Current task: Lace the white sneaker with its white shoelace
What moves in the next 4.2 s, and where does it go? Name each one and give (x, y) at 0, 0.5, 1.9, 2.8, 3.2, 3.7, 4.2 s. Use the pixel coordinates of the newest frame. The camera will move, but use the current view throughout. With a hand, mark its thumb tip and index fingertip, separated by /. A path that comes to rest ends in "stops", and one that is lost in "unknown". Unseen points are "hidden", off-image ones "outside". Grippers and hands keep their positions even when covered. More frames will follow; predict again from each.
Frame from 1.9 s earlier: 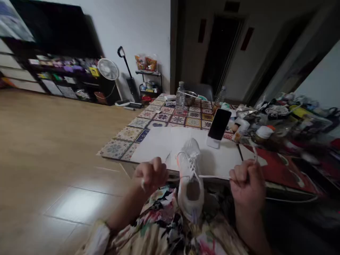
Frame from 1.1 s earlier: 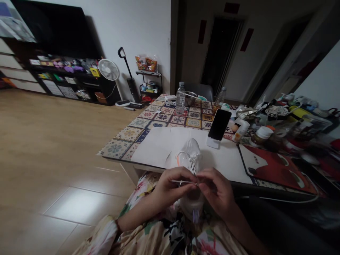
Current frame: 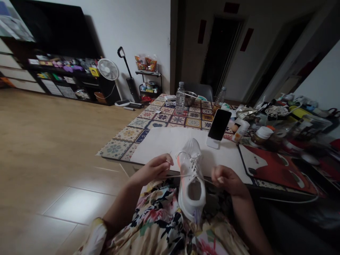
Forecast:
left hand: (171, 162)/(170, 165) (178, 178)/(174, 181) (194, 175)/(189, 175) (192, 166)/(186, 173) (189, 165)/(188, 169) (190, 181)/(192, 177) (191, 184)/(192, 179)
right hand: (221, 176)/(221, 181) (205, 179)/(205, 181) (195, 174)/(192, 170) (194, 186)/(193, 191) (193, 185)/(194, 186) (216, 218)/(212, 220) (198, 183)/(196, 182)

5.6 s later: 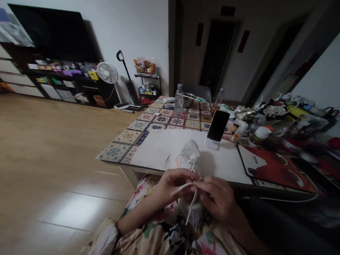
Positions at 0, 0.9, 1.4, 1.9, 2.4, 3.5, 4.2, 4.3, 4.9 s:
white shoelace: (194, 184) (193, 180) (193, 174) (193, 175) (193, 174) (193, 169) (193, 173) stops
left hand: (197, 191)/(198, 179) (196, 187)/(196, 189) (166, 154)/(165, 158) (182, 176)/(179, 180) (179, 170)/(180, 175) (196, 177)/(189, 177) (194, 175)/(194, 176) (194, 175)/(191, 177) (190, 166)/(186, 172)
right hand: (200, 190)/(193, 189) (197, 189)/(194, 189) (233, 166)/(230, 173) (200, 178)/(204, 183) (209, 180)/(205, 182) (196, 173)/(194, 167) (195, 177)/(193, 176) (195, 179)/(191, 180) (191, 192)/(194, 194)

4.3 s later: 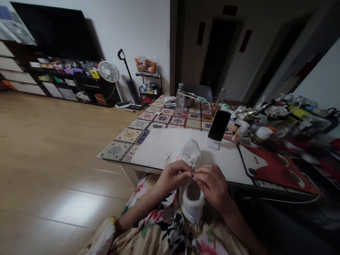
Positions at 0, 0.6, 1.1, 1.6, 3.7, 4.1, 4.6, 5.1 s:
white shoelace: (194, 171) (192, 172) (196, 181) (194, 177) (195, 175) (197, 184) (194, 184) (195, 181)
left hand: (194, 174)/(192, 177) (191, 166)/(187, 172) (192, 187)/(191, 181) (192, 188)/(191, 187) unknown
right hand: (196, 179)/(192, 179) (192, 192)/(195, 194) (222, 230)/(218, 230) (196, 185)/(196, 188) (219, 192)/(213, 190) (200, 197)/(195, 191) (202, 190)/(197, 189) (205, 188)/(200, 187)

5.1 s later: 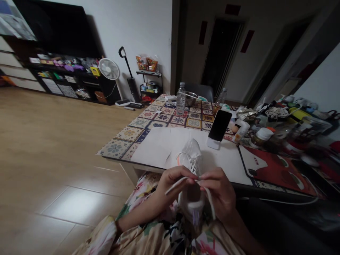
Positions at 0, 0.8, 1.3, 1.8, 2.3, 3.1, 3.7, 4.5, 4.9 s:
white shoelace: (195, 180) (193, 174) (194, 174) (193, 172) (196, 173) (195, 171) (193, 175) (198, 181) (195, 177)
left hand: (193, 178)/(194, 181) (182, 177)/(179, 181) (180, 176)/(174, 179) (194, 179)/(193, 177) (197, 179)/(192, 179) (195, 176)/(193, 177) (194, 169)/(188, 174) (193, 184)/(193, 179) (193, 183)/(192, 182)
right hand: (205, 188)/(200, 187) (201, 175)/(213, 184) (208, 181)/(210, 185) (196, 175)/(193, 174) (200, 173)/(197, 176) (194, 179)/(195, 180) (195, 186)/(196, 189) (225, 233)/(220, 230) (198, 182)/(194, 180)

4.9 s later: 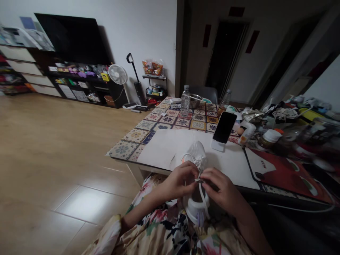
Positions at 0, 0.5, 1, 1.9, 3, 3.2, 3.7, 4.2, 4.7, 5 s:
white shoelace: (200, 179) (199, 181) (204, 186) (200, 188) (198, 177) (198, 177) (198, 175) (199, 174) stops
left hand: (198, 185)/(197, 184) (182, 182)/(179, 188) (196, 204)/(198, 195) (200, 193)/(201, 197) (188, 179)/(184, 184) (186, 182)/(181, 184) (194, 175)/(191, 179) (200, 182)/(197, 176) (202, 183)/(195, 182) (200, 180)/(197, 178)
right hand: (203, 184)/(198, 182) (215, 191)/(212, 196) (218, 191)/(215, 191) (204, 194)/(201, 194) (204, 180)/(209, 185) (209, 184)/(212, 187) (210, 178)/(205, 183) (200, 180)/(199, 181) (204, 175)/(203, 178) (201, 179)/(198, 177)

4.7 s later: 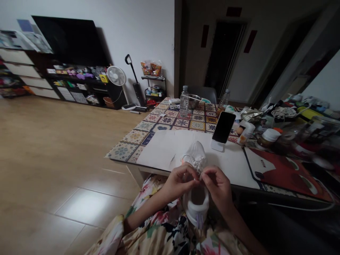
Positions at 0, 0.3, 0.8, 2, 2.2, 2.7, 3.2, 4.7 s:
white shoelace: (200, 174) (199, 172) (197, 175) (198, 179) (198, 179) (202, 184) (197, 183) (198, 178)
left hand: (202, 183)/(195, 183) (199, 181)/(197, 178) (199, 177)/(194, 181) (197, 187)/(195, 181) (196, 186)/(195, 181) (195, 186)/(196, 182) (196, 188)/(195, 185) (142, 191)/(149, 196)
right hand: (203, 175)/(203, 178) (201, 180)/(197, 177) (198, 181)/(197, 179) (202, 177)/(201, 180) (202, 178)/(202, 183) (236, 204)/(228, 201) (201, 183)/(199, 185) (267, 169)/(257, 180)

